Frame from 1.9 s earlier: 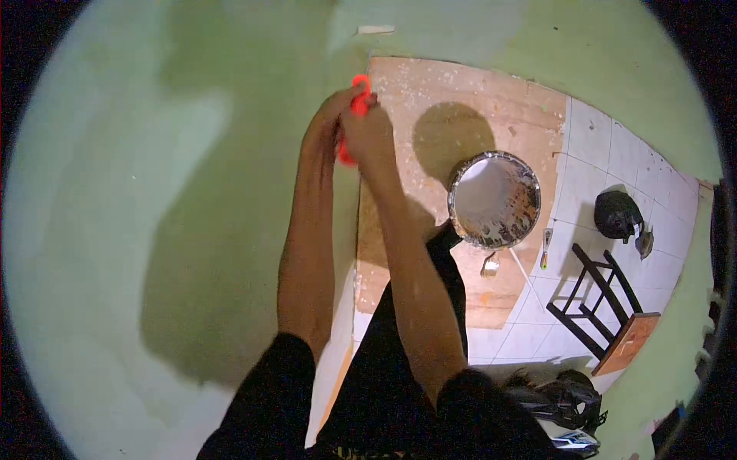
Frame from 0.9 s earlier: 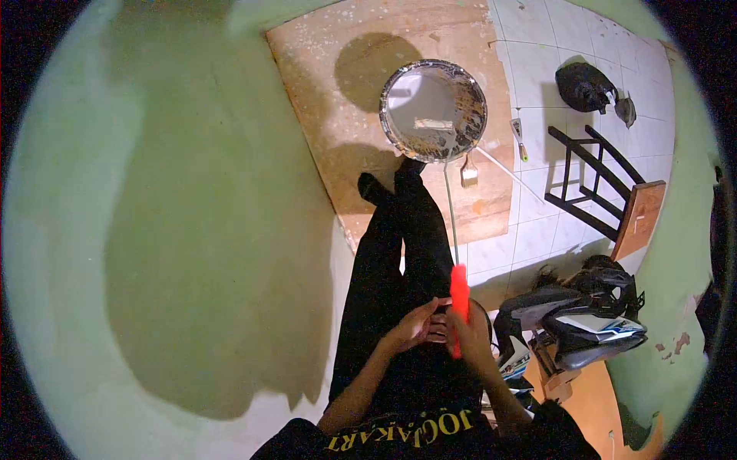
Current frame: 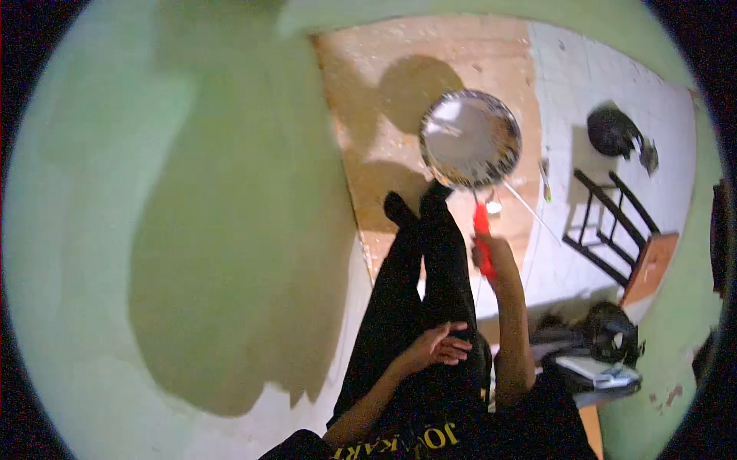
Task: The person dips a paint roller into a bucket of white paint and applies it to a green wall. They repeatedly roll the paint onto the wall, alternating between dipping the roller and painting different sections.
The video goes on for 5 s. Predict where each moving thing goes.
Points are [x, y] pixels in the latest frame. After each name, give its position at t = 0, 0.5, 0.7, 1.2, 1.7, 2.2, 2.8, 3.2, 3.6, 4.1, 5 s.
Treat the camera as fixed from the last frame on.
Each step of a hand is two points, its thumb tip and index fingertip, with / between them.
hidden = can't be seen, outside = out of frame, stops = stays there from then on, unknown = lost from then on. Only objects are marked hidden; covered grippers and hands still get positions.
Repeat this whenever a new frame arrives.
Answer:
paint roller with orange handle: [480, 210] [470, 234] [471, 234] [467, 233] [468, 238] [476, 226] [497, 259] [497, 262] [483, 307] [419, 262] [318, 80]
left hand: [448, 323]/[464, 327] [445, 320]/[463, 324] [443, 321]/[461, 322] [437, 318]/[458, 322] [439, 320]/[459, 322] [445, 319]/[464, 323] [454, 318]/[470, 321] [455, 317]/[470, 320] [450, 310]/[467, 313] [421, 294]/[437, 288] [322, 82]/[333, 85]
right hand: [479, 235]/[475, 240] [472, 257]/[466, 263] [475, 255]/[468, 261] [468, 256]/[462, 261] [468, 265]/[462, 268] [475, 260]/[470, 264] [499, 291]/[500, 298] [497, 295]/[498, 303] [476, 336]/[467, 343] [411, 306]/[419, 293] [321, 95]/[325, 107]

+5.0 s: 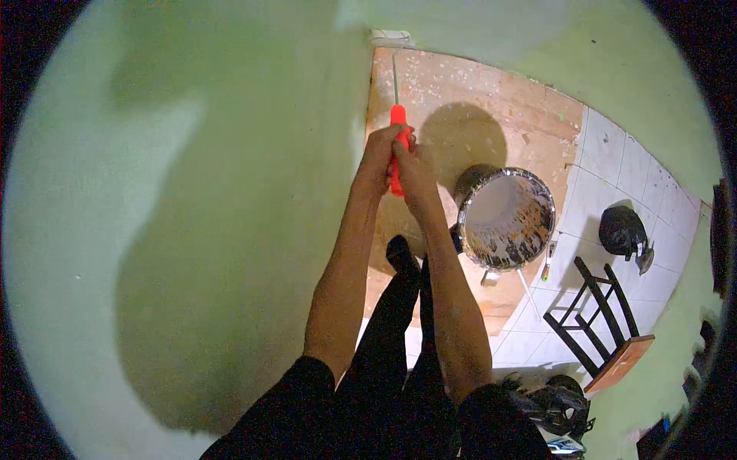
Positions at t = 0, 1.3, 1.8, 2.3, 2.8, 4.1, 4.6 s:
paint roller with orange handle: [397, 112] [357, 76] [363, 80] [423, 101] [435, 95] [400, 113] [365, 96]
left hand: [402, 116]/[412, 125] [364, 91]/[381, 107] [367, 98]/[384, 113] [424, 105]/[433, 117] [434, 102]/[442, 111] [401, 123]/[412, 134] [368, 103]/[378, 114]
right hand: [396, 132]/[392, 147] [351, 114]/[336, 145] [353, 122]/[341, 140] [414, 120]/[407, 126] [433, 109]/[426, 116] [389, 148]/[382, 156] [359, 120]/[351, 137]

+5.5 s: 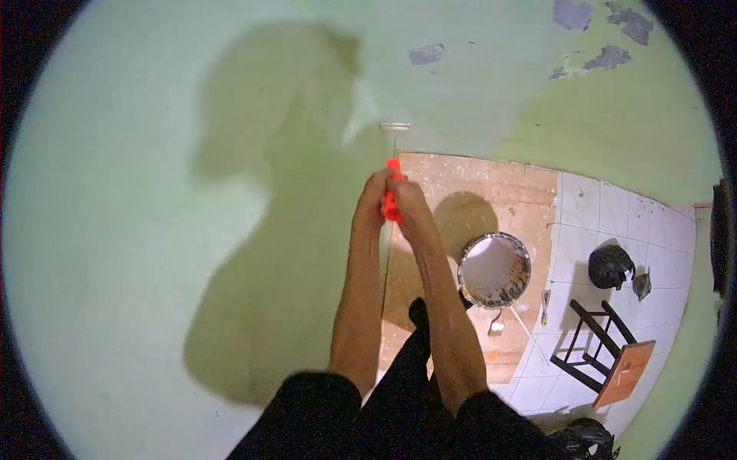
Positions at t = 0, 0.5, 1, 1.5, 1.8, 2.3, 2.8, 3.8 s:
paint roller with orange handle: [394, 164] [388, 161] [397, 210] [429, 215] [444, 200] [457, 200] [469, 198] [495, 201]
left hand: [390, 168]/[399, 177] [381, 173]/[394, 179] [395, 234]/[411, 238] [428, 217]/[434, 227] [444, 200]/[451, 210] [458, 203]/[464, 215] [472, 202]/[475, 213] [492, 204]/[495, 215]
right hand: [390, 179]/[383, 190] [382, 196]/[374, 206] [393, 272]/[398, 250] [427, 224]/[422, 228] [443, 209]/[441, 211] [457, 214]/[454, 216] [470, 210]/[467, 215] [498, 214]/[493, 216]

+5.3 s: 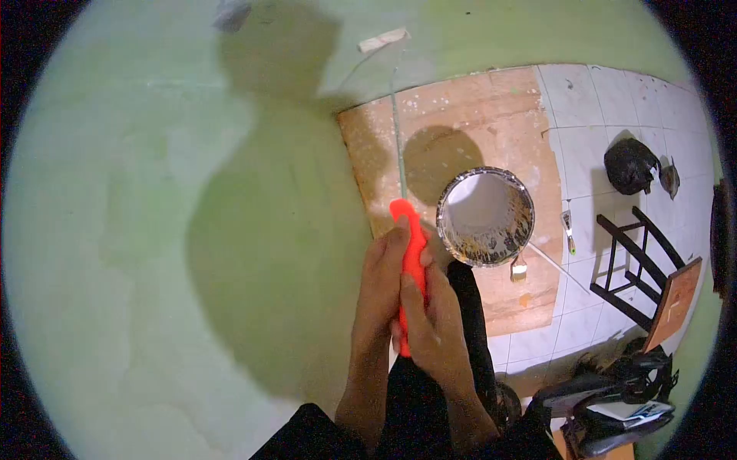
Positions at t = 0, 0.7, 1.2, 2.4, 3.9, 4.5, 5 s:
paint roller with orange handle: [402, 207] [380, 132] [376, 139] [202, 206] hidden outside hidden
left hand: [406, 206]/[426, 234] [385, 134]/[394, 146] [379, 146]/[395, 159] [219, 204]/[247, 204] unknown
right hand: [417, 256]/[421, 222] [383, 149]/[382, 153] [377, 161]/[376, 169] [183, 252]/[192, 252] unknown

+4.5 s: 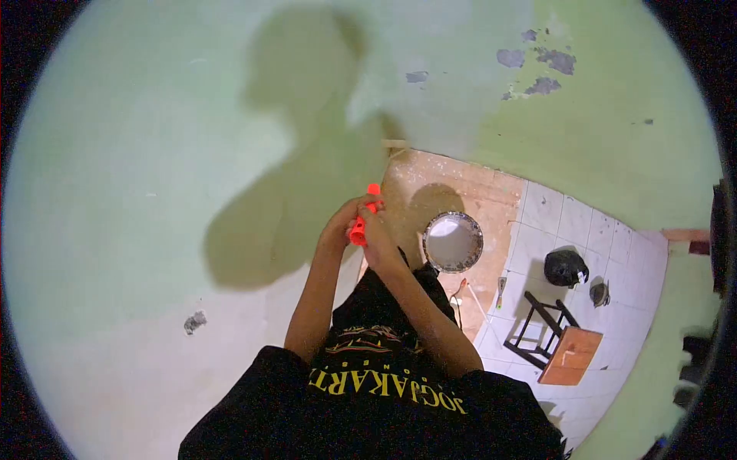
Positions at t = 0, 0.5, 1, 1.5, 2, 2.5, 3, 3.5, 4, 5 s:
paint roller with orange handle: [373, 190] [359, 76] [323, 65] [316, 13] [279, 14] [274, 5] [388, 173] [488, 241] [465, 182] [443, 176]
left hand: [377, 195]/[379, 203] [358, 86]/[370, 88] [319, 89]/[332, 77] [309, 40]/[325, 41] [266, 56]/[290, 39] [296, 49]/[296, 34] [394, 181]/[414, 195] [501, 261]/[504, 264] [475, 187]/[469, 188] [454, 175]/[446, 186]
right hand: [362, 204]/[362, 203] [354, 82]/[345, 83] [296, 82]/[293, 84] [281, 56]/[284, 39] [236, 65]/[236, 45] [229, 54]/[234, 30] [385, 237]/[396, 197] [476, 275]/[488, 263] [452, 205]/[455, 212] [432, 191]/[433, 192]

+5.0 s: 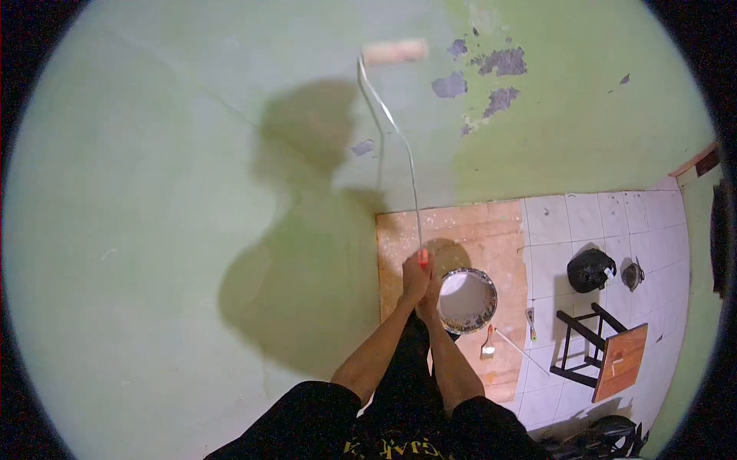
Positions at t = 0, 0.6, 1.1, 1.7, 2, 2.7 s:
paint roller with orange handle: [423, 254] [425, 267] [424, 245] [395, 182] [413, 283] [405, 278]
left hand: [432, 254]/[428, 269] [432, 266]/[430, 276] [432, 241]/[428, 247] [406, 184]/[402, 194] [418, 276]/[415, 285] [411, 279]/[407, 288]
right hand: [417, 272]/[420, 272] [424, 279]/[418, 278] [427, 252]/[421, 248] [393, 211]/[397, 216] [408, 293]/[410, 289] [396, 290]/[402, 281]

